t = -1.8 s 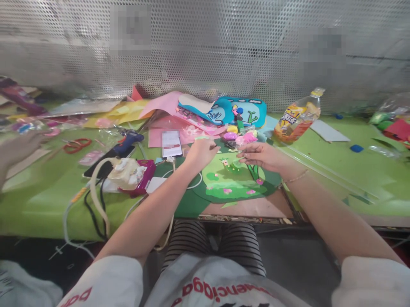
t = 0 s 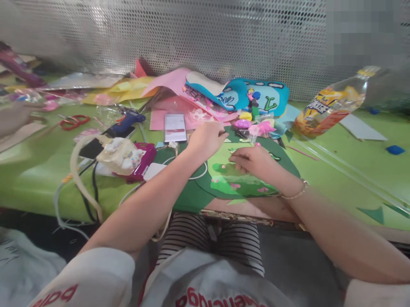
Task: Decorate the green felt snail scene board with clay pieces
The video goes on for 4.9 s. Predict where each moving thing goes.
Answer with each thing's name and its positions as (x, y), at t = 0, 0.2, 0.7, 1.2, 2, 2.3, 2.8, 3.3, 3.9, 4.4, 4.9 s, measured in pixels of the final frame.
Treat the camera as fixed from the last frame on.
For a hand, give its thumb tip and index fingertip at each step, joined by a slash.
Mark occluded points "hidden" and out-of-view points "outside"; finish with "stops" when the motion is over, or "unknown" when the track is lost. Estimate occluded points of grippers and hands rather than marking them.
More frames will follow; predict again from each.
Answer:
tiny clay detail piece: (230, 160) (232, 164) (225, 168) stops
right hand: (231, 160)/(235, 168) (230, 167)/(232, 168) (230, 165)/(234, 171) (234, 169)/(230, 171) (234, 169)/(228, 172) stops

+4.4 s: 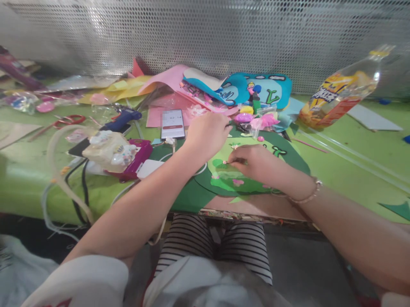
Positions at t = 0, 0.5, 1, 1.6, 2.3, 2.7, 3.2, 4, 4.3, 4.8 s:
tiny clay detail piece: (226, 163) (226, 163) (225, 163) (225, 163) (224, 163) (225, 163) (225, 164) (219, 166) stops
right hand: (234, 162)/(229, 167) (233, 163)/(227, 168) (233, 165)/(228, 167) (233, 165)/(228, 168) (235, 164)/(227, 169) (235, 164)/(228, 171) (235, 165)/(225, 170) (225, 167)/(218, 170) (230, 167)/(218, 170) (236, 165)/(219, 168)

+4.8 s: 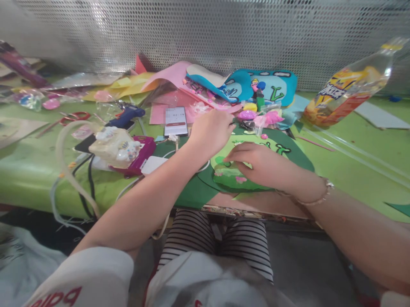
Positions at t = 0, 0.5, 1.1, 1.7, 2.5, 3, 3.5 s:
right hand: (239, 162)/(222, 165) (239, 166)/(224, 171) (238, 166)/(224, 171) (240, 166)/(230, 175) (237, 166)/(231, 174) (236, 167)/(223, 172) (238, 168)/(226, 174)

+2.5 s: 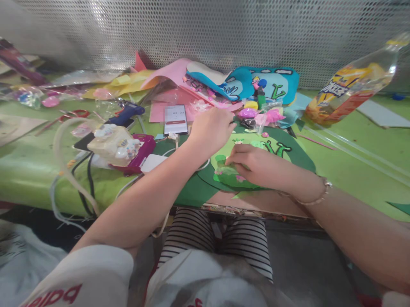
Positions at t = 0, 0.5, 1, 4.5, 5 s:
tiny clay detail piece: (225, 164) (222, 164) (224, 164) (234, 165) (240, 170)
right hand: (237, 164)/(231, 173) (237, 166)/(223, 171) (238, 167)/(227, 173) (242, 167)/(236, 173) (243, 168)/(226, 173)

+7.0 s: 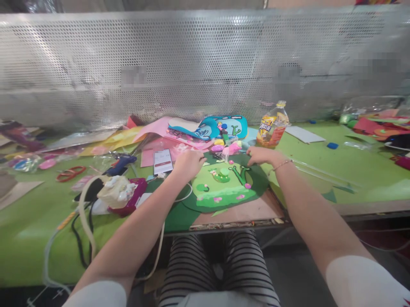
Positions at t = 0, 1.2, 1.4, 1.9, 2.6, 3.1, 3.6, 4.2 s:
left hand: (204, 160)/(202, 165) (207, 164)/(204, 168) (206, 166)/(204, 169) (211, 168)/(209, 172) (225, 167)/(215, 170) (219, 158)/(224, 162) (219, 159)/(207, 162) (220, 163)/(221, 165)
right hand: (248, 167)/(246, 157) (221, 140)/(224, 144) (218, 148)/(219, 150) (215, 170)/(214, 165) (222, 154)/(218, 163) (221, 155)/(222, 165) (223, 155)/(218, 167) (221, 156)/(216, 161)

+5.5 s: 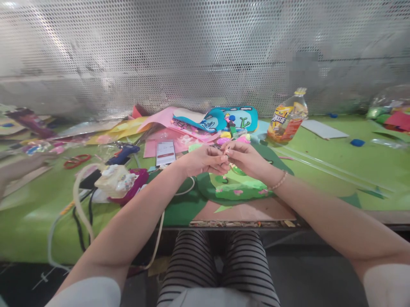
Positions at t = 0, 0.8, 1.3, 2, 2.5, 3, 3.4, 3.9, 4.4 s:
small dark clay piece: (225, 153) (224, 154) (224, 155) (223, 157) (226, 156) (228, 155) (228, 156) (219, 164) (219, 167)
left hand: (229, 160)/(227, 164) (229, 160)/(226, 163) (227, 159)/(226, 162) (227, 162)/(225, 161) (227, 164)/(226, 161) (231, 170)/(229, 169) (221, 178)/(217, 177) (224, 185)/(207, 179) (227, 190)/(205, 181)
right hand: (227, 152)/(228, 156) (227, 153)/(223, 153) (227, 157)/(223, 152) (228, 158)/(221, 152) (228, 158)/(223, 154) (228, 155)/(231, 157) (226, 153)/(226, 156) (220, 166)/(215, 165) (222, 169)/(216, 172)

